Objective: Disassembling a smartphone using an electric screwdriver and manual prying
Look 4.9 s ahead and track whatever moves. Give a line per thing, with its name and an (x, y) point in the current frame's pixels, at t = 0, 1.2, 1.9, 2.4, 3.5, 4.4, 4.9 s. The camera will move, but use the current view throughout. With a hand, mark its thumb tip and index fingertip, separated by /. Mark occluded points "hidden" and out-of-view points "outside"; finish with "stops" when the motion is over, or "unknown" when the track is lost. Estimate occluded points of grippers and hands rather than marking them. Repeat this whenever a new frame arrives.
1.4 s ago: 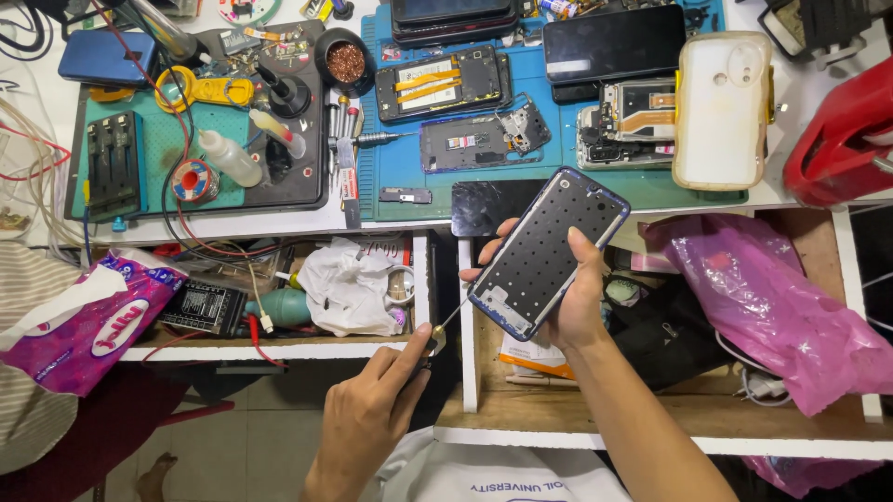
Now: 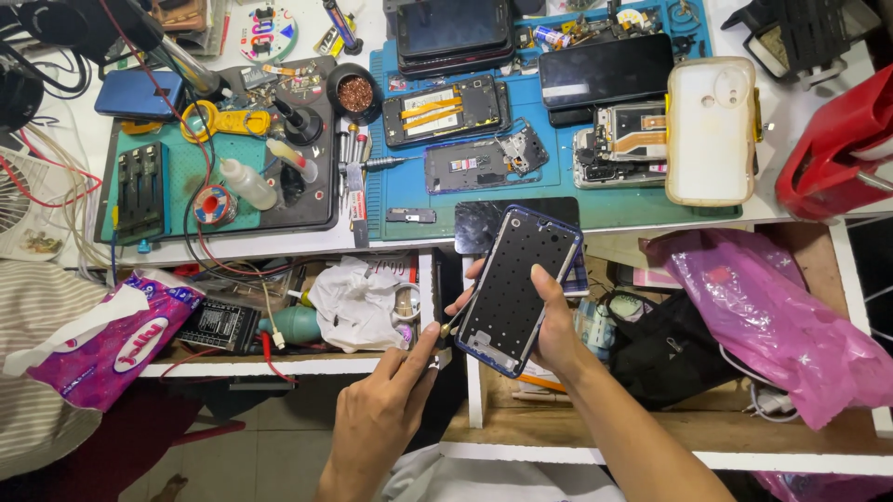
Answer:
blue-edged phone frame: (518, 290) (516, 296) (509, 302) (506, 309) stops
black and orange screwdriver: (434, 344) (430, 337) (425, 326) (425, 312) stops
left hand: (433, 372)/(434, 325) (427, 361)/(429, 319) (422, 350)/(426, 311) (424, 337)/(423, 294) (425, 334)/(424, 292) stops
right hand: (534, 269)/(471, 274) (533, 269)/(462, 283) (525, 277)/(455, 292) (517, 287)/(450, 304) (517, 286)/(452, 302) (514, 290)/(453, 296) (509, 293)/(451, 300)

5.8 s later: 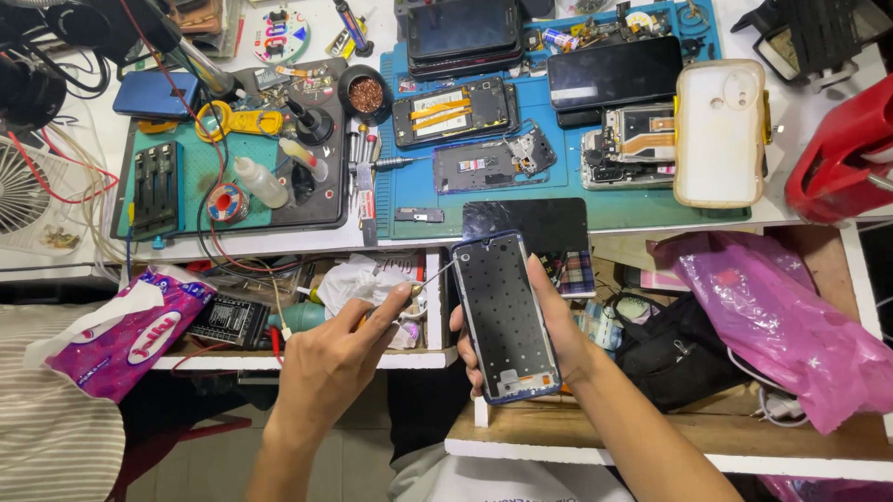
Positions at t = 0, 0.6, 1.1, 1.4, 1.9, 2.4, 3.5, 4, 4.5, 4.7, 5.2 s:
blue-edged phone frame: (505, 317) (503, 325) (501, 329) (501, 330) (501, 332) (499, 332) (491, 378) (490, 388) (508, 295) (541, 287) (586, 276)
black and orange screwdriver: (400, 301) (380, 295) (379, 297) (379, 297) (369, 291) (380, 303) (430, 353) (448, 389) (429, 325) (471, 314) (441, 367)
left hand: (393, 323)/(405, 285) (361, 312)/(389, 281) (356, 317)/(387, 283) (355, 315)/(389, 283) (347, 307)/(377, 277) (357, 316)/(387, 286) (439, 380)/(411, 338) (431, 397)/(427, 362) (476, 358)/(436, 328) (518, 352)/(470, 320) (442, 404)/(451, 354)
right hand: (535, 258)/(455, 329) (534, 259)/(454, 344) (527, 266)/(453, 351) (528, 267)/(453, 355) (526, 270)/(453, 355) (523, 269)/(449, 351) (486, 309)/(470, 420) (486, 300)/(439, 400) (506, 388)/(483, 246) (515, 330)/(498, 254) (558, 306)/(554, 238)

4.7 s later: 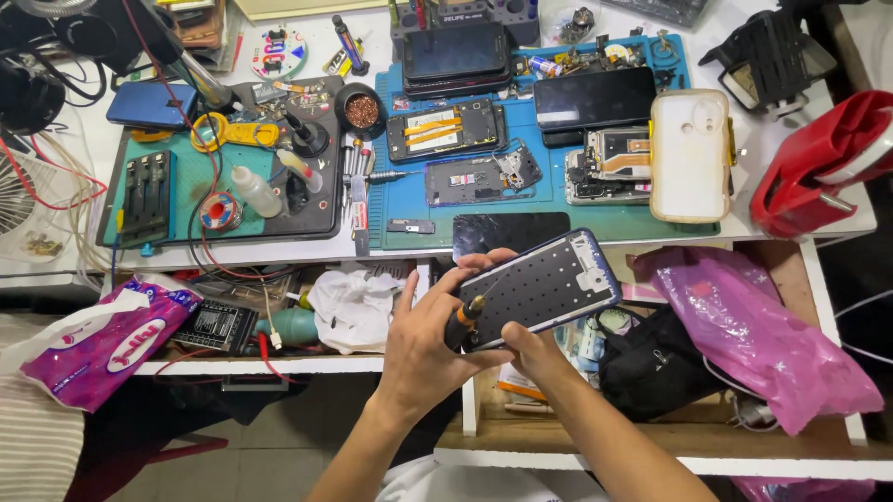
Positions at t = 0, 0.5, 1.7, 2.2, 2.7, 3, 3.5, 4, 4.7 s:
blue-edged phone frame: (532, 290) (574, 279) (583, 316) (583, 316) (582, 307) (581, 294) (575, 276) (570, 275) (544, 271)
black and orange screwdriver: (465, 317) (434, 369) (436, 360) (434, 354) (431, 348) (431, 346) (432, 353) (431, 344) (426, 336)
left hand: (509, 353)/(464, 322) (435, 405)/(444, 357) (433, 391)/(431, 341) (429, 386)/(428, 337) (426, 377)/(424, 331) (426, 373)/(425, 329) (429, 385)/(423, 338) (428, 375)/(424, 327) (419, 361)/(421, 322)
right hand: (508, 328)/(491, 259) (548, 305)/(544, 243) (550, 347)/(546, 273) (551, 350)/(545, 273) (561, 343)/(540, 272) (569, 330)/(535, 267) (559, 303)/(532, 253) (570, 318)/(528, 254) (567, 284)/(499, 254)

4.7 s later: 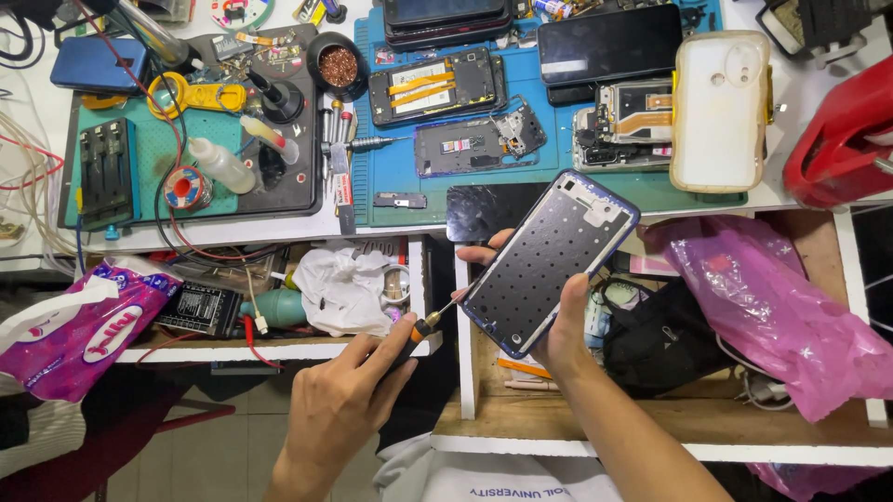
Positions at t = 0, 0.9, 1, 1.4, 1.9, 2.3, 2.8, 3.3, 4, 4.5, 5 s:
blue-edged phone frame: (550, 264) (524, 282) (523, 283) (523, 284) (517, 290) (510, 298) (508, 303) (511, 295) (509, 305) (510, 304) (504, 311)
black and orange screwdriver: (417, 332) (424, 316) (424, 313) (422, 312) (414, 320) (409, 310) (405, 276) (381, 262) (372, 260) stops
left hand: (411, 359)/(411, 317) (420, 344)/(416, 301) (422, 342)/(416, 296) (418, 339)/(413, 295) (411, 346)/(408, 304) (406, 335)/(402, 295) (404, 303)/(400, 256) (367, 278)/(377, 244) (349, 276)/(367, 243) (340, 277)/(359, 241) (350, 278)/(368, 243)
right hand: (578, 283)/(498, 242) (548, 308)/(465, 265) (546, 311)/(462, 267) (562, 287)/(464, 281) (558, 285)/(466, 275) (554, 298)/(453, 304) (550, 302)/(450, 314) (562, 264)/(453, 315) (557, 268)/(457, 333) (551, 256)/(458, 311) (543, 262)/(451, 325)

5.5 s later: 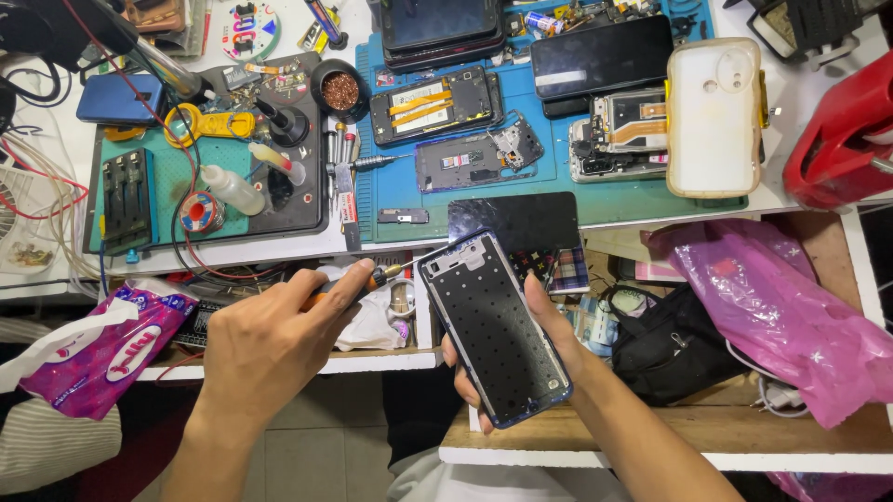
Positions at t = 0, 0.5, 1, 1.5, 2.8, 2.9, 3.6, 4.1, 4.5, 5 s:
blue-edged phone frame: (494, 329) (490, 333) (488, 337) (487, 341) (496, 312) (494, 314) (498, 310) (508, 283) (500, 275) (505, 263)
black and orange screwdriver: (371, 282) (378, 281) (384, 280) (386, 282) (426, 337) (428, 333) (434, 342) (421, 378) (416, 364) (418, 361)
left hand: (351, 295)/(365, 262) (356, 293)/(374, 261) (360, 290)/(379, 258) (363, 290)/(383, 260) (423, 371)/(424, 307) (425, 366)/(427, 302) (430, 373)/(429, 314) (423, 407)/(418, 350) (415, 386)/(417, 337) (417, 379)/(421, 335)
right hand: (530, 277)/(443, 340) (526, 281)/(437, 337) (521, 287)/(433, 338) (516, 289)/(434, 350) (546, 309)/(443, 319) (544, 313)/(441, 318) (541, 317)/(449, 305) (556, 265)/(461, 283) (537, 255)/(459, 273) (538, 256)/(468, 256)

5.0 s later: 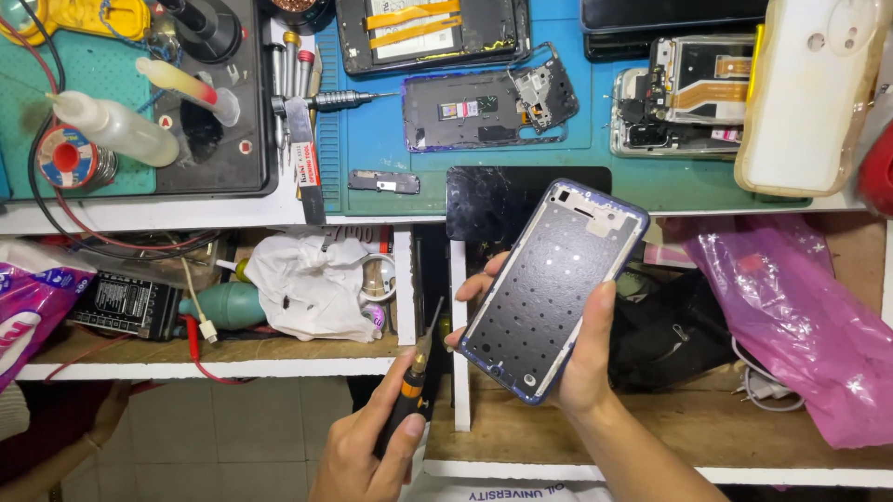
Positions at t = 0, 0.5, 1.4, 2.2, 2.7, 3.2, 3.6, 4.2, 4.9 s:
blue-edged phone frame: (551, 290) (554, 288) (541, 310) (488, 421) (483, 375) (596, 350) (624, 342) (631, 365) (639, 383)
black and orange screwdriver: (412, 388) (413, 409) (398, 409) (431, 458) (398, 446) (444, 410) (429, 445) (416, 450) (399, 444)
left hand: (412, 416)/(413, 348) (412, 433)/(410, 374) (396, 431)/(395, 378) (404, 428)/(410, 416) (427, 456)/(376, 425) (506, 463)/(451, 408) (433, 476)/(430, 413) (418, 480)/(420, 421) (401, 478)/(405, 414)
right hand: (608, 293)/(492, 269) (607, 293)/(493, 261) (590, 321)/(481, 281) (500, 347)/(447, 465) (513, 368)/(443, 397) (600, 417)/(520, 284) (619, 412)/(555, 286) (591, 465)/(549, 316) (579, 482)/(558, 328)

